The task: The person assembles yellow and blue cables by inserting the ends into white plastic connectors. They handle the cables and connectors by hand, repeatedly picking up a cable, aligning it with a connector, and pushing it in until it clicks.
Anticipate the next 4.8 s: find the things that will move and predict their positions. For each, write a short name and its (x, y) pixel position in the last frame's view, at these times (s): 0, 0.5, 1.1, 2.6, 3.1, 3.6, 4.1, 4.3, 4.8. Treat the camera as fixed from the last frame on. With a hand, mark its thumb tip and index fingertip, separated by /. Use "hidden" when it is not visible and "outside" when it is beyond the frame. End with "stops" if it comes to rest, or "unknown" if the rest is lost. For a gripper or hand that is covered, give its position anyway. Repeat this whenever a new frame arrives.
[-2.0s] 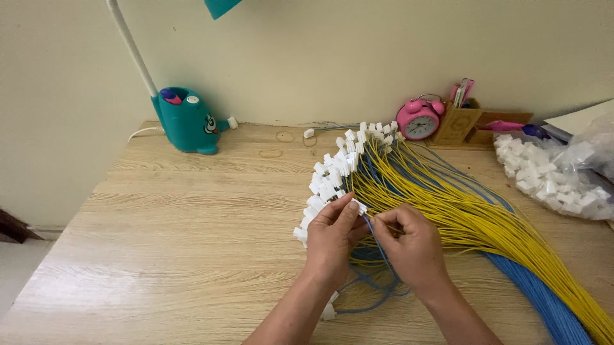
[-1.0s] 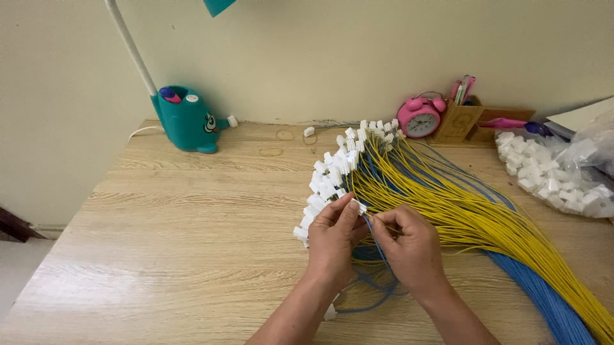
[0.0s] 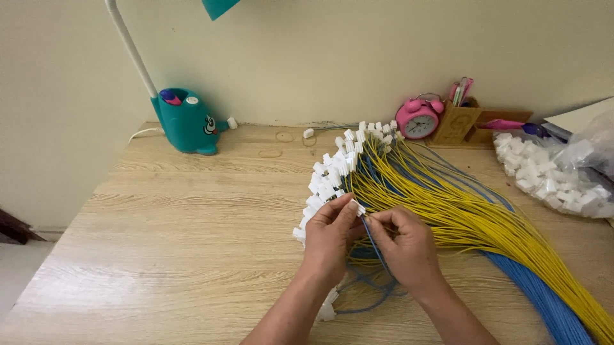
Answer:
yellow and blue cable with white connector: (359, 209) (345, 204) hidden hidden hidden hidden hidden hidden hidden
left hand: (355, 206)/(354, 196) (342, 203)/(347, 191) (330, 238)/(330, 229) (334, 274)/(343, 264) (325, 279)/(323, 244) (322, 271)/(318, 254) (322, 273)/(320, 255) (320, 270)/(320, 254) (327, 252)/(326, 233)
right hand: (370, 221)/(370, 225) (358, 236)/(365, 218) (436, 255)/(436, 248) (492, 267)/(485, 262) (381, 241)/(379, 232) (340, 271)/(352, 254) (369, 230)/(378, 229) (372, 231)/(380, 220) (358, 233)/(364, 210)

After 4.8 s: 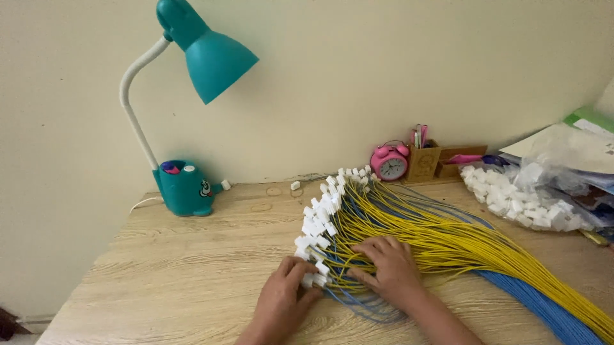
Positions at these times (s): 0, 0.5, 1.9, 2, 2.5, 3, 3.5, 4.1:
yellow and blue cable with white connector: hidden hidden (333, 246) (336, 249) (352, 313) (357, 315) (343, 308) (361, 326)
yellow and blue cable with white connector: hidden hidden hidden hidden (319, 267) (319, 267) (330, 255) (349, 232)
left hand: (320, 292)/(317, 272) (317, 281)/(307, 250) (290, 261)/(298, 259) (297, 268)/(300, 258) (362, 323)/(360, 315) (370, 330)/(366, 314) (352, 317)/(352, 306) (376, 331)/(371, 321)
right hand: (348, 270)/(352, 247) (346, 258)/(351, 235) (352, 282)/(358, 281) (351, 290)/(357, 289) (376, 310)/(373, 310) (343, 288)/(352, 290) (352, 277)/(356, 285) (360, 260)/(362, 269)

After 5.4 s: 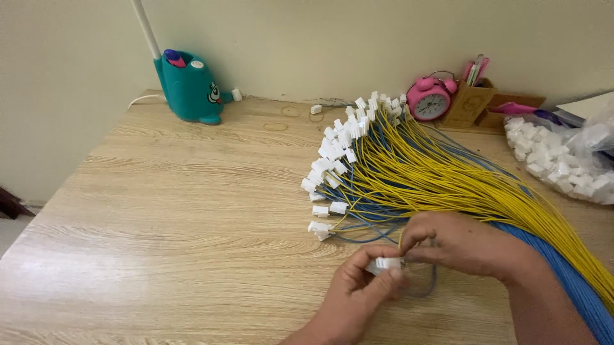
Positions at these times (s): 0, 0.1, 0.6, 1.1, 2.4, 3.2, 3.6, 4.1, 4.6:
yellow and blue cable with white connector: (374, 267) (379, 273) hidden hidden (360, 255) (360, 255) hidden hidden hidden
yellow and blue cable with white connector: (388, 264) (394, 270) (419, 315) (416, 308) (363, 244) (365, 245) (363, 253) (399, 298) (400, 300)
yellow and blue cable with white connector: (338, 207) (338, 207) (338, 207) (366, 180) (389, 193) (376, 227) (383, 246) (396, 291) (392, 296)
left hand: (398, 273)/(398, 257) (405, 282)/(403, 262) (428, 332)/(431, 303) (426, 322)/(430, 299) (357, 236)/(362, 225) (356, 235)/(363, 220) (383, 252)/(382, 238) (414, 307)/(418, 279) (414, 310)/(421, 282)
right hand: (403, 261)/(402, 261) (406, 242)/(405, 244) (365, 228)/(370, 208) (383, 207)/(383, 208) (398, 220)/(400, 216) (393, 242)/(397, 242) (399, 255)/(397, 252) (360, 245)/(361, 239) (358, 251)/(353, 239)

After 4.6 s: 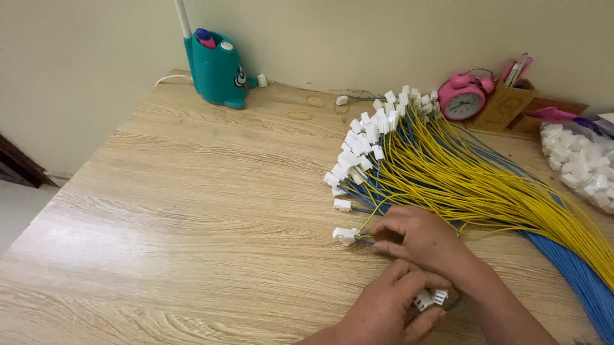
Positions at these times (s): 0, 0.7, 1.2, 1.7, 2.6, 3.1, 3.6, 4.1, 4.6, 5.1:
yellow and blue cable with white connector: (423, 301) (395, 269) (384, 267) (384, 264) hidden hidden hidden hidden hidden hidden
yellow and blue cable with white connector: (439, 297) (414, 262) (404, 261) (401, 259) hidden hidden hidden hidden hidden hidden
yellow and blue cable with white connector: (345, 234) (382, 190) (461, 159) (480, 171) (413, 286) (431, 313) (435, 306) (424, 291) (431, 301) (435, 319)
yellow and blue cable with white connector: hidden (373, 246) (373, 246) (373, 246) (373, 246) (373, 246) (381, 255) (502, 147) (515, 153) (487, 211)
left hand: (436, 313)/(446, 285) (420, 274)/(415, 256) (411, 268)/(405, 256) (409, 263)/(407, 253) (438, 299)/(442, 274) outside/(452, 296) (448, 321)/(453, 292) (411, 267)/(433, 272) (418, 279)/(432, 269) (373, 215)/(393, 204)
right hand: (377, 247)/(373, 234) (397, 219)/(395, 217) (447, 198)/(438, 198) (456, 202)/(450, 202) (422, 248)/(422, 246) (389, 257)/(373, 238) (390, 245)/(387, 242) (464, 181)/(452, 178) (463, 187)/(456, 184) (430, 220)/(428, 230)

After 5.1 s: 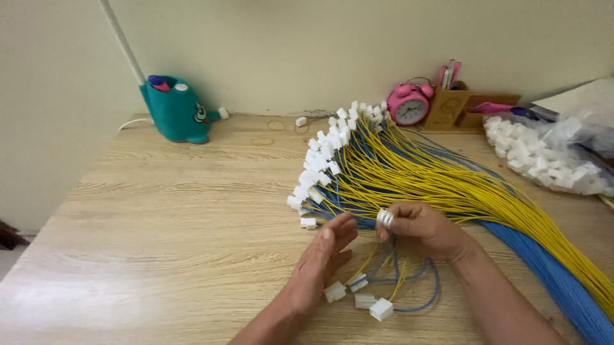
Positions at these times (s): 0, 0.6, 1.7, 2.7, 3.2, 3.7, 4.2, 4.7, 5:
yellow and blue cable with white connector: hidden hidden (315, 204) (334, 160) (337, 185) (339, 256) hidden hidden hidden
left hand: (326, 229)/(350, 214) (384, 317)/(397, 257) (389, 332)/(409, 290) (389, 332)/(406, 289) (335, 240)/(339, 208) (326, 240)/(369, 230) (373, 300)/(372, 230) (393, 327)/(416, 306) (388, 327)/(415, 306)
right hand: (388, 224)/(387, 234) (376, 259)/(367, 255) (335, 230)/(344, 224) (367, 185)/(366, 196) (370, 205)/(372, 216) (360, 252)/(347, 251) (350, 219)/(346, 215) (344, 240)/(350, 227) (343, 234)/(349, 226)

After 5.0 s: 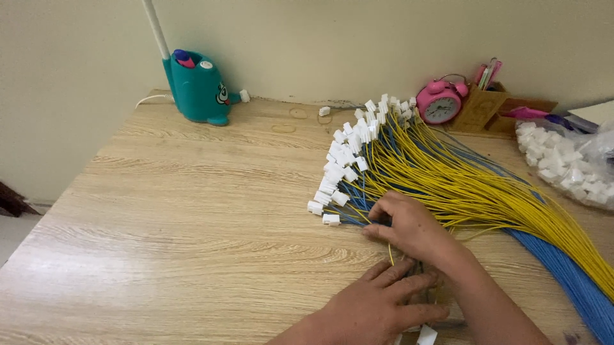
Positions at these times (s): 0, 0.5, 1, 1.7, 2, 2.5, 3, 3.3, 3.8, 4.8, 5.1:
yellow and blue cable with white connector: (340, 198) (346, 187) (346, 199) (353, 221) (352, 221) (352, 246) hidden hidden hidden (376, 277) (376, 277)
yellow and blue cable with white connector: hidden hidden hidden hidden hidden hidden (316, 212) (316, 212) (316, 212) (343, 190) (342, 213)
left hand: (412, 331)/(443, 312) (415, 303)/(425, 276) (346, 209)/(340, 194) (352, 219)/(351, 207) (350, 216)/(347, 202) (352, 214)/(366, 207) (413, 295)/(415, 258) (412, 302)/(421, 271) (418, 312)/(418, 284) (332, 204)/(336, 194) (337, 208)/(337, 203)
right hand: (366, 231)/(373, 223) (374, 210)/(379, 213) (378, 224)/(382, 224) (386, 211)/(380, 216) (384, 213)/(378, 220) (383, 242)/(378, 242) (394, 241)/(380, 241) (382, 219)/(375, 218) (364, 229)/(368, 230) (380, 222)/(380, 228) (380, 234)/(376, 235)

